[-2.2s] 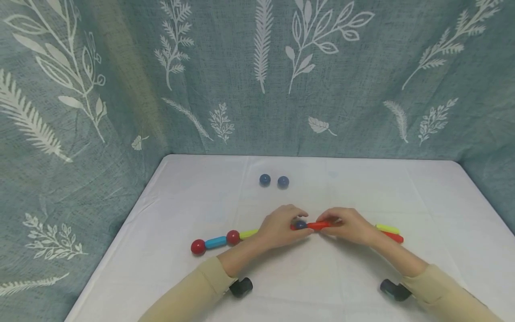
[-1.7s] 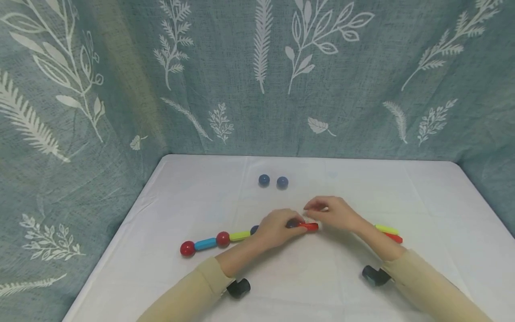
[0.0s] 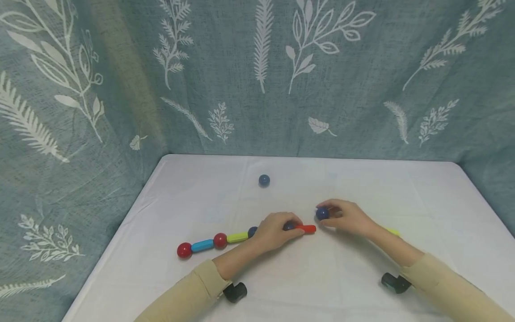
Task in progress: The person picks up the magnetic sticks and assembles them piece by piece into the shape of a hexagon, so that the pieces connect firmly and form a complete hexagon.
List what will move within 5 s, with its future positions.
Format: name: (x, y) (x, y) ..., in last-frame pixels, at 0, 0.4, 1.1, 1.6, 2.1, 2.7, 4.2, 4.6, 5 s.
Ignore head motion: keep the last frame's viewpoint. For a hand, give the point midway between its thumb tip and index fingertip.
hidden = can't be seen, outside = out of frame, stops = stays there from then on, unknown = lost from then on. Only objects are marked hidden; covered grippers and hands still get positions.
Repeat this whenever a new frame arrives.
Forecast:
chain of magnetic sticks and balls: (251, 233) (251, 232) (252, 231) (264, 222) (272, 214) (285, 213) (271, 208) (271, 208) (271, 215)
blue magnetic ball: (322, 214) (325, 223) (322, 223) (327, 215) (335, 207) (338, 201) (327, 202) stops
left hand: (292, 227) (292, 224) (293, 223) (261, 222) (228, 228) (250, 242) (263, 262) (268, 261) (278, 259)
right hand: (307, 213) (310, 223) (302, 224) (303, 216) (311, 208) (315, 201) (304, 202) stops

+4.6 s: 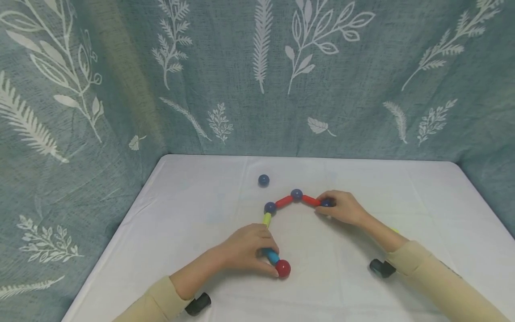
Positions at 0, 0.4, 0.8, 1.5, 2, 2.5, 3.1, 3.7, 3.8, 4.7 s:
chain of magnetic sticks and balls: (270, 208) (270, 215) (269, 224) (280, 210) (271, 229) (271, 229) (268, 232) (263, 243) (261, 247) (255, 255)
blue magnetic ball: (327, 203) (324, 201) (319, 199) (316, 201) (316, 201) (316, 202) (312, 203) (301, 204) (296, 205) (286, 202)
yellow-green magnetic stick: (395, 231) (395, 231) (395, 231) (395, 231) (395, 231) (384, 225) (333, 207) (316, 204) (313, 204) (300, 202)
left hand: (267, 261) (277, 259) (288, 265) (302, 234) (303, 199) (305, 200) (301, 200) (289, 202) stops
right hand: (305, 203) (303, 202) (298, 200) (301, 198) (349, 210) (363, 224) (316, 205) (302, 204) (303, 204) (293, 201)

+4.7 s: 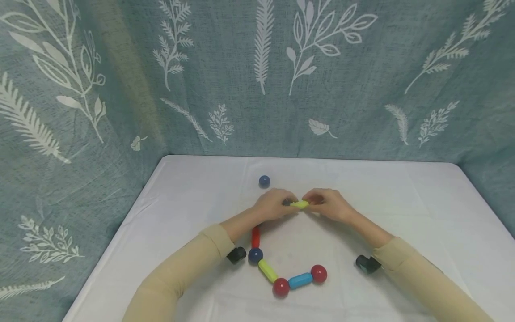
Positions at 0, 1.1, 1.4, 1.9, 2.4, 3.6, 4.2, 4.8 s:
blue magnetic ball: (264, 182) (265, 182) (277, 184) (308, 197) (306, 205) stops
red magnetic stick: (392, 242) (392, 242) (392, 242) hidden hidden (394, 246) (371, 239) (323, 223)
right hand: (293, 202) (255, 180) (265, 184) (294, 197) (292, 205) (359, 229) (347, 234) (306, 216)

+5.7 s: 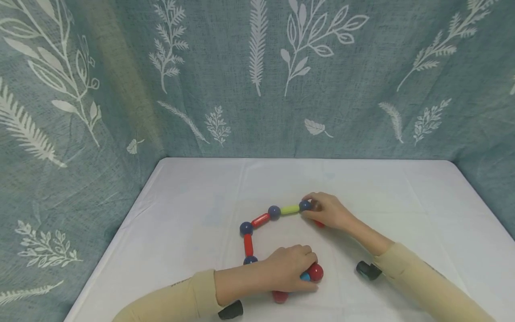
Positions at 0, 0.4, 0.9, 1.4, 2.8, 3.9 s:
chain of magnetic sticks and balls: (249, 250) (258, 224) (260, 219) (261, 218) (280, 220) (279, 217)
blue magnetic ball: (274, 212) (299, 196) (303, 196) (304, 203) (318, 193) (318, 192)
blue magnetic ball: (305, 207) (329, 205) (332, 210) hidden hidden hidden
yellow-green magnetic stick: (290, 210) (314, 202) (318, 202) (314, 212) (326, 201) (329, 201)
red magnetic stick: (318, 222) (332, 222) (333, 226) (318, 238) (332, 228) (335, 226)
left hand: (304, 273) (295, 259) (292, 257) (294, 251) (280, 197) (272, 203)
right hand: (292, 206) (315, 205) (319, 222) (307, 236) (314, 203) (318, 203)

